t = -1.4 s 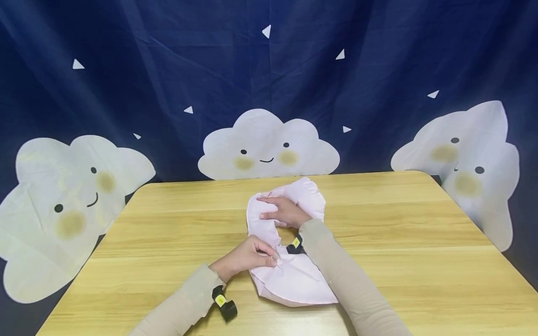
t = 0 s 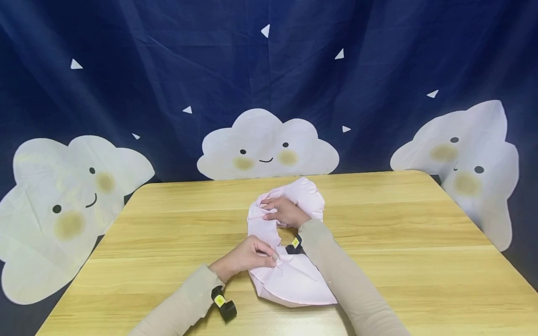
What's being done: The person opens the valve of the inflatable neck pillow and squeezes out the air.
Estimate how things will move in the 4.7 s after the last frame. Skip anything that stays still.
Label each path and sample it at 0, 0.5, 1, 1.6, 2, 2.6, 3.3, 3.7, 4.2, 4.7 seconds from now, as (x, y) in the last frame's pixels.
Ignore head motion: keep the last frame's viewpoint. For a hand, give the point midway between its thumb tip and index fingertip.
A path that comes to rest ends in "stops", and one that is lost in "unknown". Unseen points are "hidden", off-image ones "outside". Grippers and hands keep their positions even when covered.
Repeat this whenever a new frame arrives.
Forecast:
right hand: (260, 215) (260, 205) (255, 218) (255, 230) (258, 233) (259, 234) (284, 236) (305, 253) (299, 268) (285, 274)

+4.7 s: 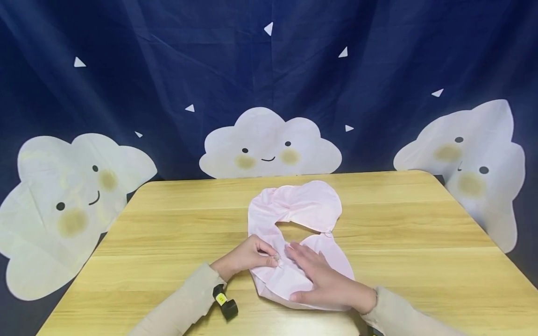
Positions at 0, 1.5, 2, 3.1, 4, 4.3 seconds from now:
right hand: (287, 273) (278, 275) (278, 275) (282, 272) (294, 204) (290, 181)

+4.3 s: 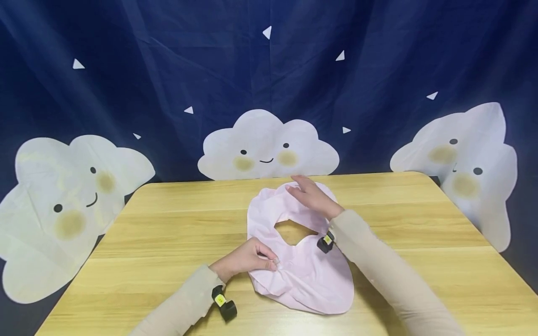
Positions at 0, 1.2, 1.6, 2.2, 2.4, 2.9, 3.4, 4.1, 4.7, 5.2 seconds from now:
right hand: (288, 182) (253, 208) (252, 215) (252, 219) (253, 219) (254, 220) (258, 211) (282, 255) (282, 278) (278, 285)

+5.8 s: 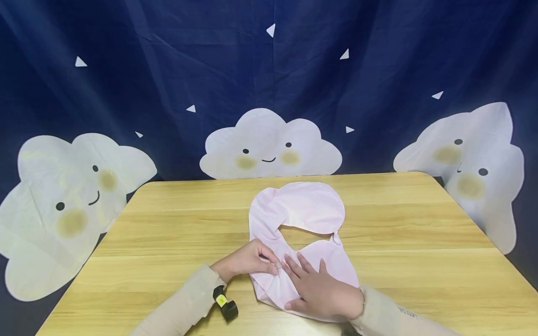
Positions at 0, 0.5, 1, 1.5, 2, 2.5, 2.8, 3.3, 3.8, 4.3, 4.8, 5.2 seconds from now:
left hand: (278, 273) (278, 273) (271, 262) (255, 214) (247, 190) (251, 193) (252, 198) (251, 199) (249, 198) (241, 213) (240, 248) (242, 268)

